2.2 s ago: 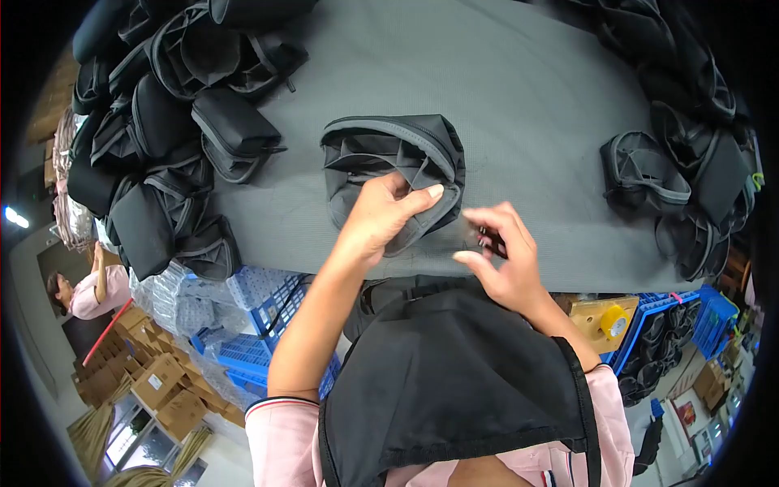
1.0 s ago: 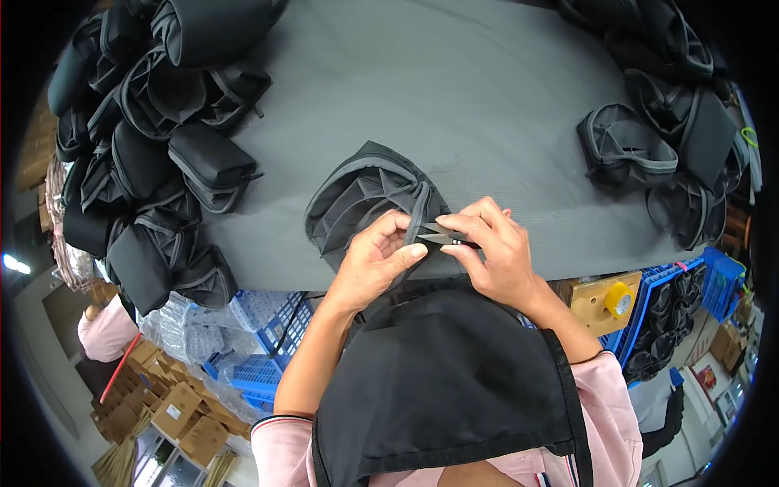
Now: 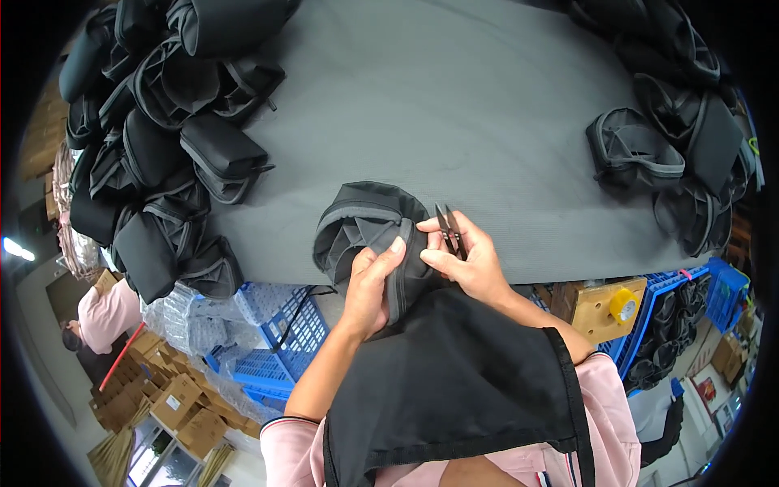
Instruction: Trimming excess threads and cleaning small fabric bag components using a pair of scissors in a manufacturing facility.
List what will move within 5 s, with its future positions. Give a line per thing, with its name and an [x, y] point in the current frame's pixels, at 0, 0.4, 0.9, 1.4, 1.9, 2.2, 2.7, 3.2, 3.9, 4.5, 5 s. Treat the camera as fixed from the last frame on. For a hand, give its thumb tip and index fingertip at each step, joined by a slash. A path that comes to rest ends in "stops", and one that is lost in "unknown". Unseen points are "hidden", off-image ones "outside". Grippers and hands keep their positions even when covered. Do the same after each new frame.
black zip pouch with grey trim: [375, 241] [378, 244] [383, 246] [373, 240] [371, 214] [381, 223] stops
black thread snips with orange cord: [452, 234] [460, 247] [449, 244] [458, 227] [441, 193] [432, 174] [473, 219] [462, 214] stops
left hand: [394, 236]/[411, 248] [399, 250]/[416, 253] [408, 257]/[426, 258] [378, 224]/[408, 229] [425, 222]/[415, 223] [438, 201]/[426, 210] [436, 195]/[429, 199] stops
right hand: [424, 255]/[423, 229] [450, 256]/[451, 236] [443, 253]/[444, 234] [443, 239]/[443, 219] [425, 195]/[435, 188] [414, 184]/[416, 187] [471, 230]/[468, 209] [465, 224]/[457, 208] stops

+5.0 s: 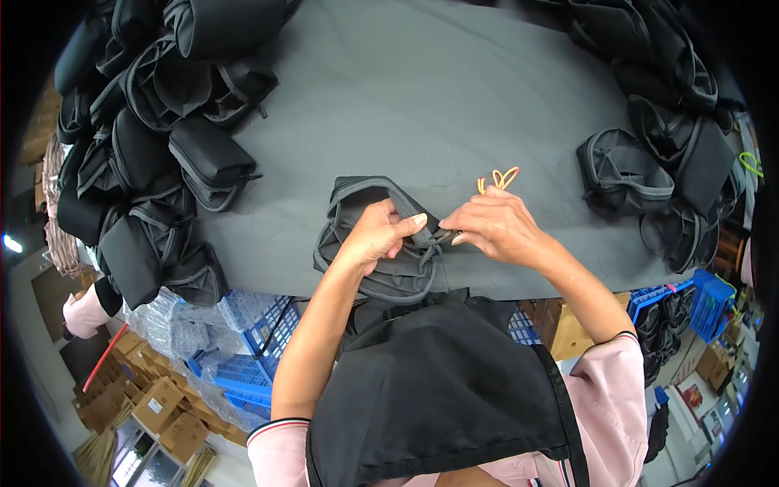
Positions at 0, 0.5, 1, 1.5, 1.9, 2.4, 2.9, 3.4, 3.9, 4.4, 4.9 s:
black zip pouch with grey trim: [376, 240] [372, 238] [374, 234] [372, 234] [364, 221] [373, 239] [374, 235] [375, 236] [366, 233] [378, 246] [384, 271]
black thread snips with orange cord: [455, 233] [451, 234] [453, 240] [463, 244] [443, 226] [453, 220] [465, 228] [444, 229] [448, 213] [440, 201] [444, 243]
left hand: [426, 217]/[419, 216] [421, 258]/[407, 259] [426, 263]/[419, 266] [417, 261]/[398, 252] [403, 221]/[391, 219] [416, 221]/[401, 224] [419, 210]/[406, 218] [419, 211]/[406, 220] [418, 225]/[403, 226] [435, 240]/[422, 224] [419, 266]/[417, 243]
right hand: [460, 239]/[451, 226] [457, 241]/[449, 226] [454, 244]/[451, 230] [435, 256]/[445, 241] [423, 230]/[428, 226] [435, 226]/[433, 224] [447, 225]/[447, 216] [448, 233]/[445, 223] [424, 218]/[443, 202] [422, 217]/[425, 201] [439, 253]/[443, 233]

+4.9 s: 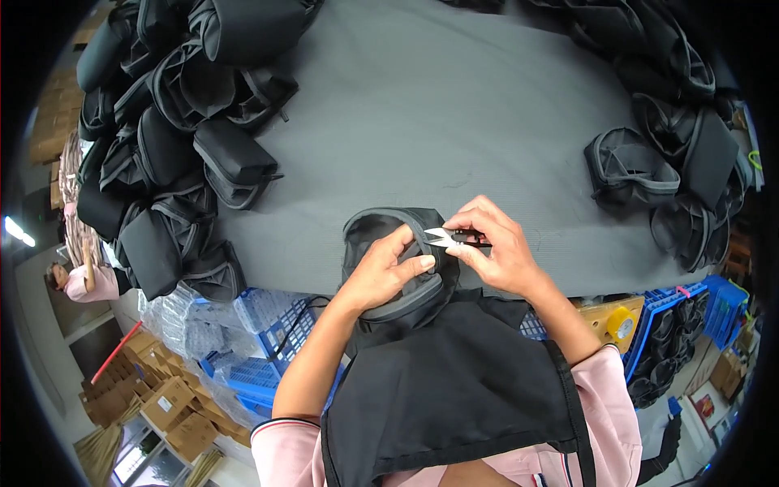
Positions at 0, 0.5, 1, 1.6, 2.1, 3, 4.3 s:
black zip pouch with grey trim: [399, 265] [399, 276] [401, 274] [402, 272] [406, 271] [412, 267] [413, 298]
black thread snips with orange cord: [456, 237] [451, 248] [447, 247] [451, 248] [461, 246] [457, 268] [469, 305]
left hand: [433, 261]/[431, 239] [429, 281]/[435, 250] [431, 279]/[433, 254] [432, 279]/[436, 253] [437, 276]/[441, 249] [430, 234]/[426, 231] [421, 261]/[424, 265]
right hand: [452, 248]/[456, 228] [459, 252]/[457, 239] [454, 253]/[450, 236] [454, 254]/[455, 240] [457, 255]/[460, 239] [456, 273]/[460, 259] [462, 305]/[464, 295]

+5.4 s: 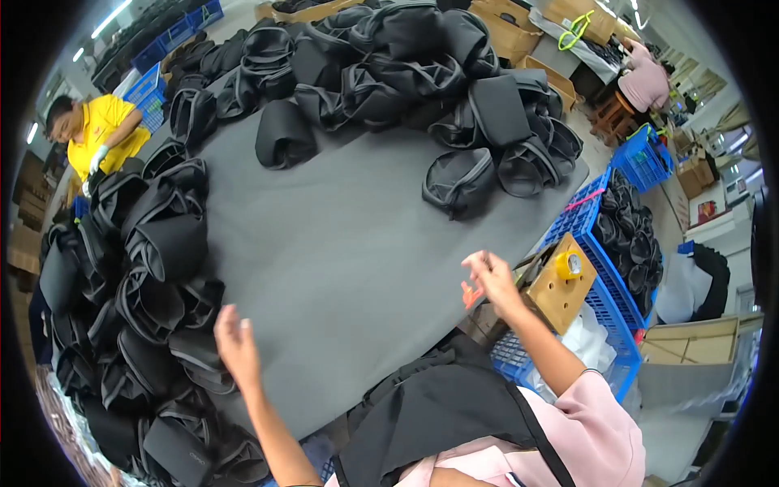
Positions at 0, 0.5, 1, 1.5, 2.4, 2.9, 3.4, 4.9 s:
black zip pouch with grey trim: [459, 183] [462, 182] [395, 269] [377, 313] [379, 309] [381, 309] [381, 309] [380, 302]
black thread snips with orange cord: [477, 275] [513, 168] [451, 241] [433, 272] [437, 273] [442, 270] [446, 272] [444, 281]
left hand: [237, 326]/[221, 311] [490, 192]/[471, 186] [430, 303]/[433, 281] [412, 287]/[405, 300] [411, 285]/[414, 296] [414, 283]/[413, 292] [415, 283]/[415, 299] [419, 272]/[409, 296]
right hand: [469, 264]/[463, 270] [501, 168]/[501, 175] [440, 254]/[441, 251] [423, 288]/[424, 287] [439, 278]/[433, 268] [444, 275]/[439, 265] [446, 278]/[443, 269] [444, 286]/[442, 276]

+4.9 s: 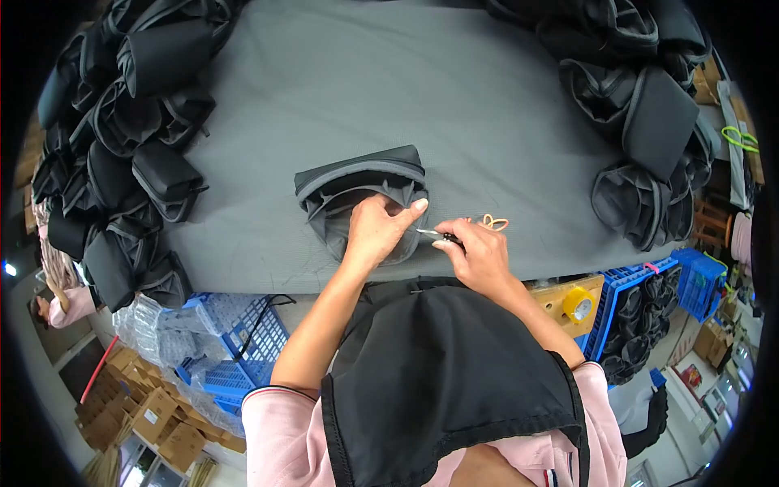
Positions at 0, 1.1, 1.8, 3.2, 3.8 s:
black zip pouch with grey trim: [362, 205] [381, 233] [384, 228] [387, 238] [406, 220]
black thread snips with orange cord: [446, 236] [458, 208] [469, 252] [481, 253] [481, 216]
left hand: [424, 203]/[399, 218] [433, 265]/[434, 256] [438, 260]/[430, 244] [400, 242]/[413, 238] [424, 211]/[442, 215]
right hand: [441, 242]/[446, 229] [433, 217]/[437, 217] [466, 256]/[467, 243] [468, 264]/[471, 246] [474, 223]/[478, 201]

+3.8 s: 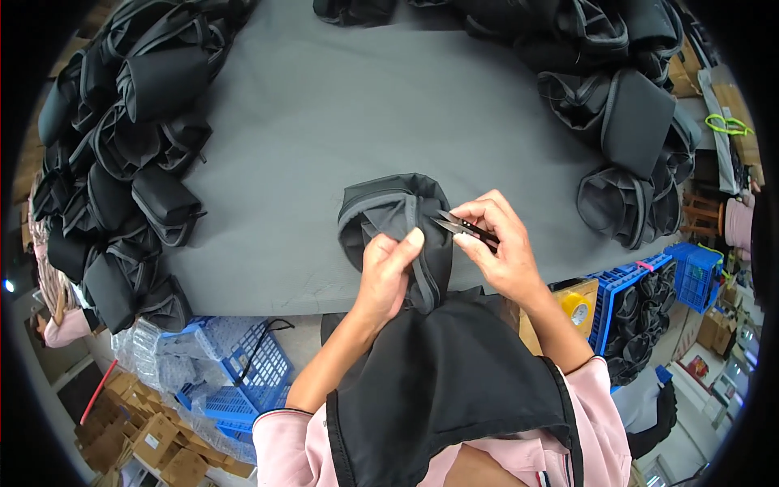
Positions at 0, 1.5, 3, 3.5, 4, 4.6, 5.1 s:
black zip pouch with grey trim: [396, 236] [374, 250] [372, 244] [372, 246] [375, 247] [375, 248] [381, 256]
black thread snips with orange cord: [466, 228] [449, 207] [439, 219] [436, 234] [444, 242] [446, 233] [426, 213]
left hand: [412, 226]/[429, 230] [426, 218]/[416, 221] [418, 250]/[401, 240] [411, 233]/[403, 233] [413, 229]/[401, 232] [414, 230]/[402, 232] [434, 253]/[420, 240]
right hand: [459, 235]/[462, 214] [435, 211]/[426, 218] [423, 223]/[431, 223] [424, 240]/[429, 232] [448, 249]/[449, 232] [448, 239]/[453, 232] [417, 223]/[429, 211]

